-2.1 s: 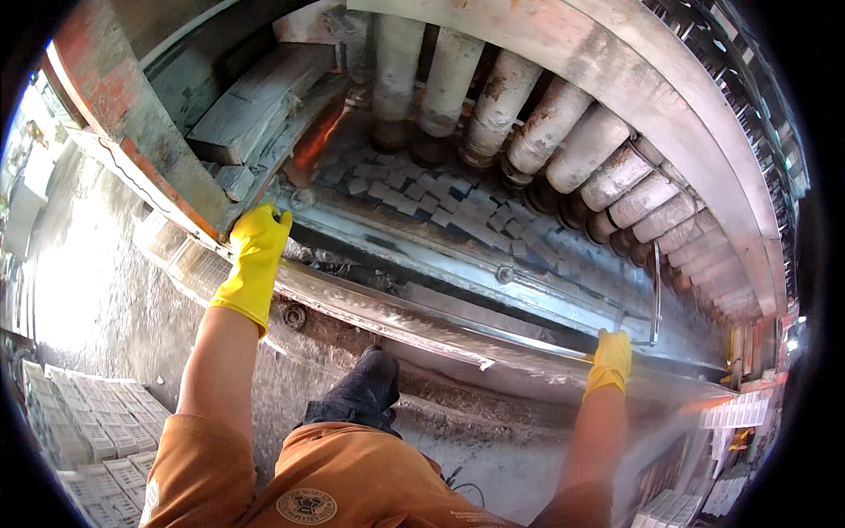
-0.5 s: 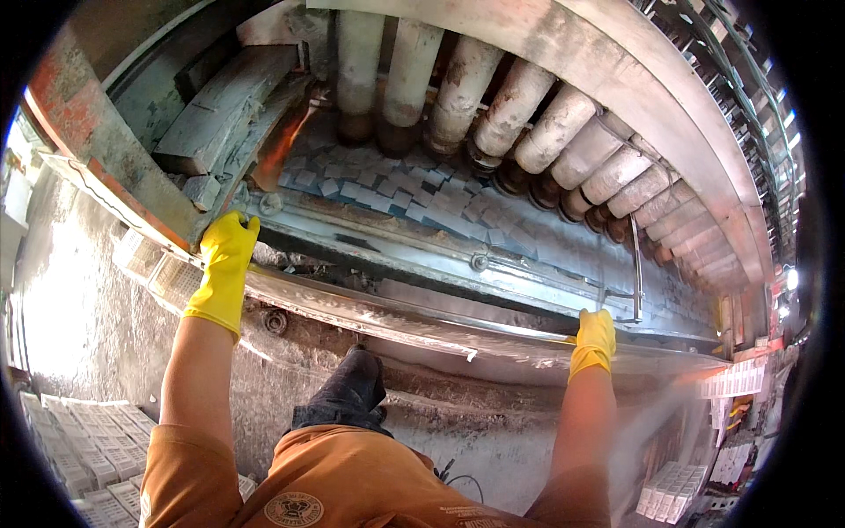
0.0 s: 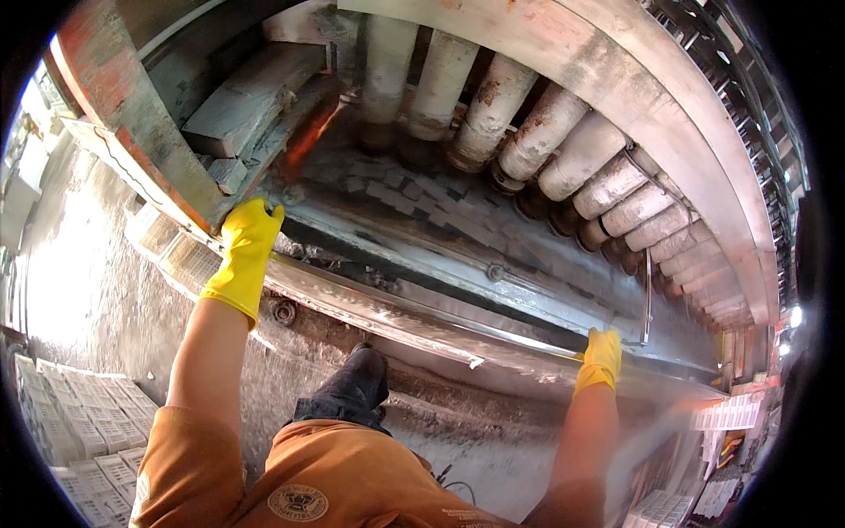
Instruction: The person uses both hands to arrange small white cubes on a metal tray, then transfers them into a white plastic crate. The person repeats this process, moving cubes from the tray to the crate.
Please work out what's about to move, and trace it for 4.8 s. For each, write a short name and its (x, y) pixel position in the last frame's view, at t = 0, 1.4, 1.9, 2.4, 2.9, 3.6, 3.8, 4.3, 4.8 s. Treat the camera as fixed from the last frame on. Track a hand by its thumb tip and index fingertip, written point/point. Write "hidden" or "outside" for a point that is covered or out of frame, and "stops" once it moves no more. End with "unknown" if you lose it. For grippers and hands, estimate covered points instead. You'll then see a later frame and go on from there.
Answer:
left hand: (282, 209)/(265, 209) (288, 189)/(269, 191) (290, 182)/(272, 186) (288, 187)/(270, 191) (282, 198)/(264, 202) (278, 206)/(261, 206) (277, 210)/(260, 209) (273, 218)/(255, 220) (270, 221)/(252, 222)
right hand: (591, 332)/(598, 336) (597, 306)/(605, 315) (598, 298)/(605, 308) (598, 304)/(605, 314) (595, 318)/(602, 328) (594, 327)/(601, 336) (594, 333)/(599, 341) (591, 342)/(598, 349) (589, 345)/(596, 351)

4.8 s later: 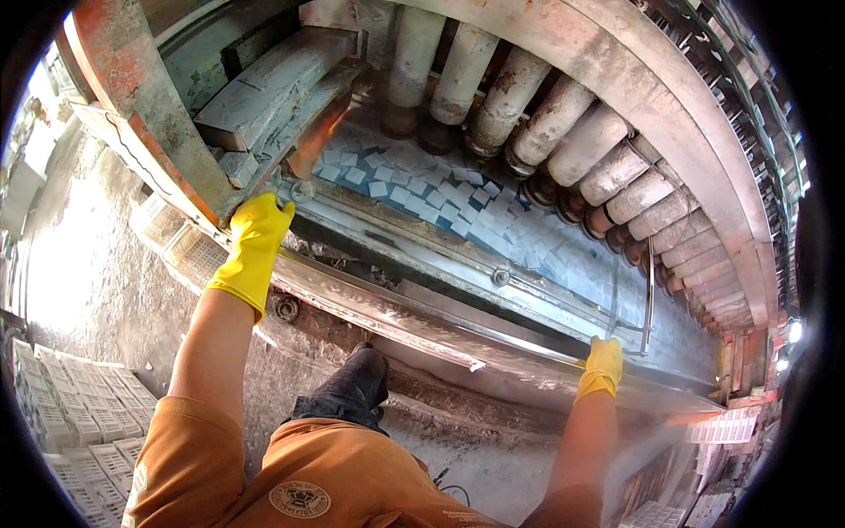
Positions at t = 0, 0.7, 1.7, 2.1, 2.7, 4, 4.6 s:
left hand: (291, 204)/(273, 205) (295, 195)/(278, 194) (305, 182)/(287, 183) (308, 175)/(290, 177) (314, 167)/(294, 170) (298, 189)/(280, 186) (334, 210)/(333, 182)
right hand: (596, 338)/(603, 345) (600, 325)/(606, 335) (602, 311)/(611, 320) (603, 298)/(610, 310) (605, 289)/(612, 300) (601, 312)/(608, 322) (555, 313)/(565, 322)

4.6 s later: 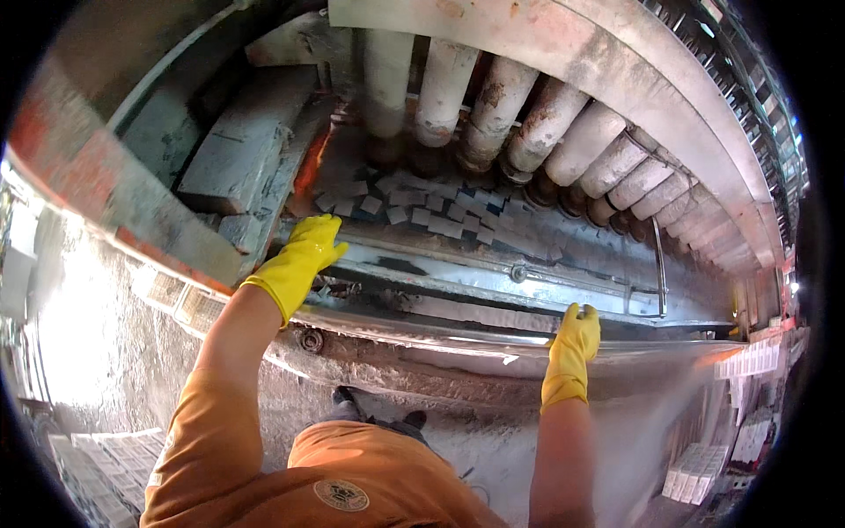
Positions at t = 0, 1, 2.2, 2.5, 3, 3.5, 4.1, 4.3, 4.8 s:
left hand: (343, 248)/(336, 219) (359, 237)/(351, 212) (330, 200)/(322, 181) (318, 207)/(313, 190) (319, 199)/(320, 186) (325, 186)/(326, 178) (331, 194)/(330, 185) (330, 198)/(328, 189) (326, 200)/(320, 193)
right hand: (576, 305)/(587, 310) (580, 339)/(591, 343) (586, 310)/(597, 315) (585, 302)/(597, 308) (585, 280)/(596, 286) (584, 266)/(595, 274) (584, 274)/(596, 281) (584, 282)/(596, 289) (584, 296)/(595, 302)

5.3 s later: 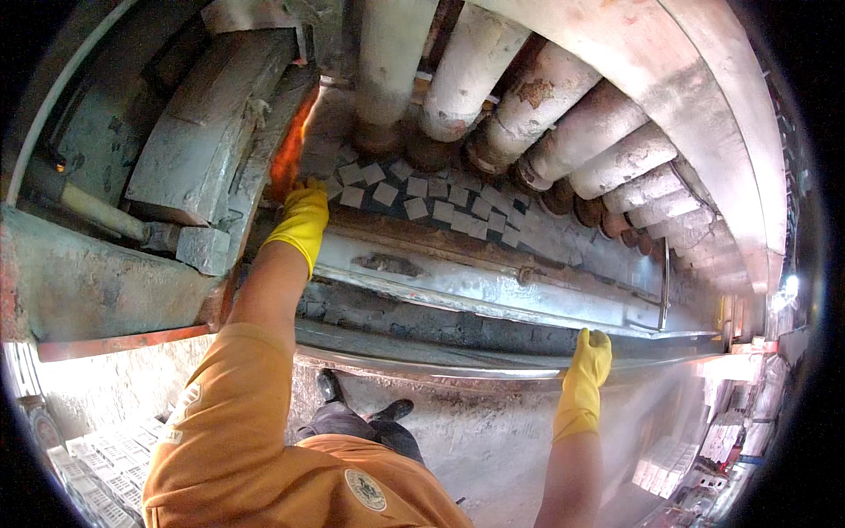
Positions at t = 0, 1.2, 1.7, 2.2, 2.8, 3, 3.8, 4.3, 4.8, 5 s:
left hand: (318, 198)/(315, 185) (310, 236)/(314, 206) (303, 237)/(314, 207) (308, 222)/(320, 194) (308, 214)/(326, 185) (312, 207)/(329, 182) (314, 176)/(326, 157) stops
right hand: (584, 327)/(593, 331) (569, 357)/(580, 359) (574, 350)/(585, 352) (581, 334)/(589, 339) (583, 321)/(593, 326) (585, 312)/(595, 317) (588, 286)/(598, 292) (588, 277)/(599, 283) (586, 290)/(597, 295) (584, 301)/(595, 306)

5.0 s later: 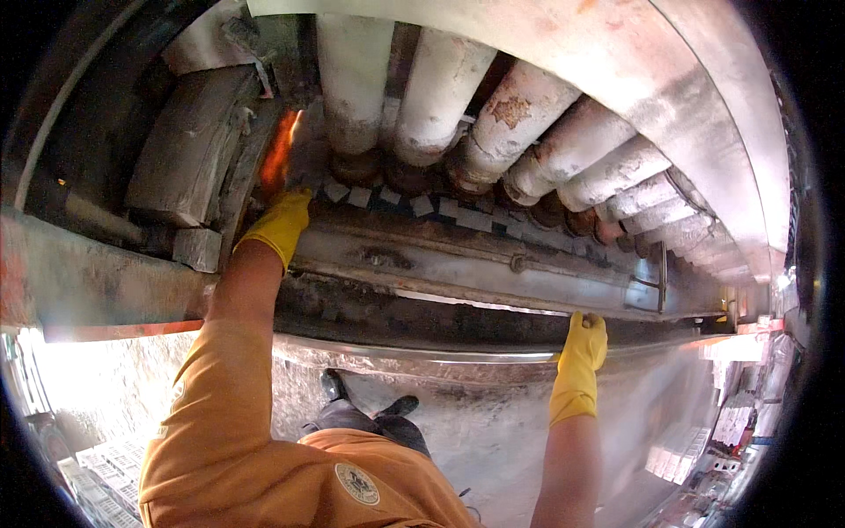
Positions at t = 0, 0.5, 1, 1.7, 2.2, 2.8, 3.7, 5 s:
right hand: (577, 312)/(589, 315) (574, 319)/(587, 322) (567, 341)/(581, 342) (561, 361)/(575, 361) (557, 370)/(572, 370) (559, 366)/(574, 367) (565, 348)/(575, 348) (561, 368)/(557, 378)

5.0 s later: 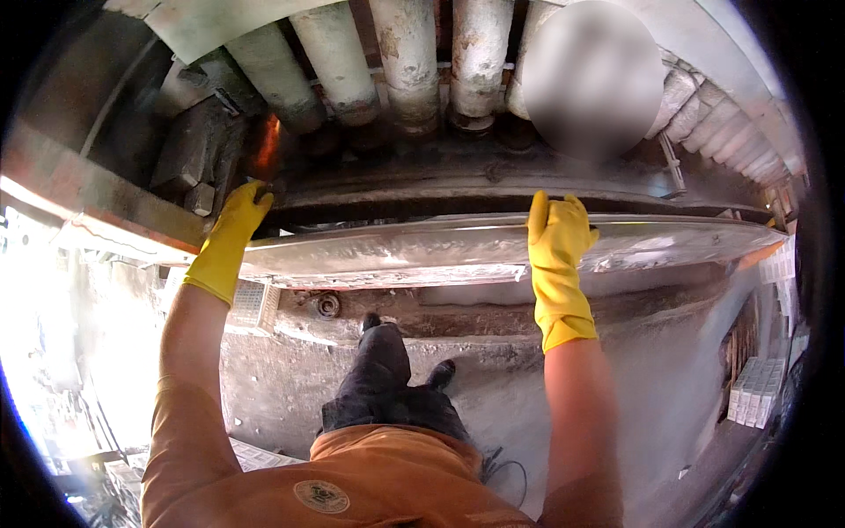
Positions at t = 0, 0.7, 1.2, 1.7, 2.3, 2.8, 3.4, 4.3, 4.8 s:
small white square tile: hidden hidden hidden hidden (271, 120) (329, 186) hidden hidden hidden
left hand: (272, 193)/(265, 182) (272, 129)/(269, 128) (272, 127)/(269, 123) (279, 124)/(276, 117) (276, 151)/(273, 141) (325, 194)/(325, 180) (297, 278)/(289, 282) (267, 283)/(265, 270) (266, 284)/(264, 273)
right hand: (541, 197)/(548, 217) (573, 220)/(560, 227) (595, 282)/(581, 289) (575, 287)/(582, 295) (580, 288)/(572, 289) (588, 261)/(577, 261) (612, 237)/(623, 237) (631, 246)/(627, 246) (628, 254)/(626, 254)

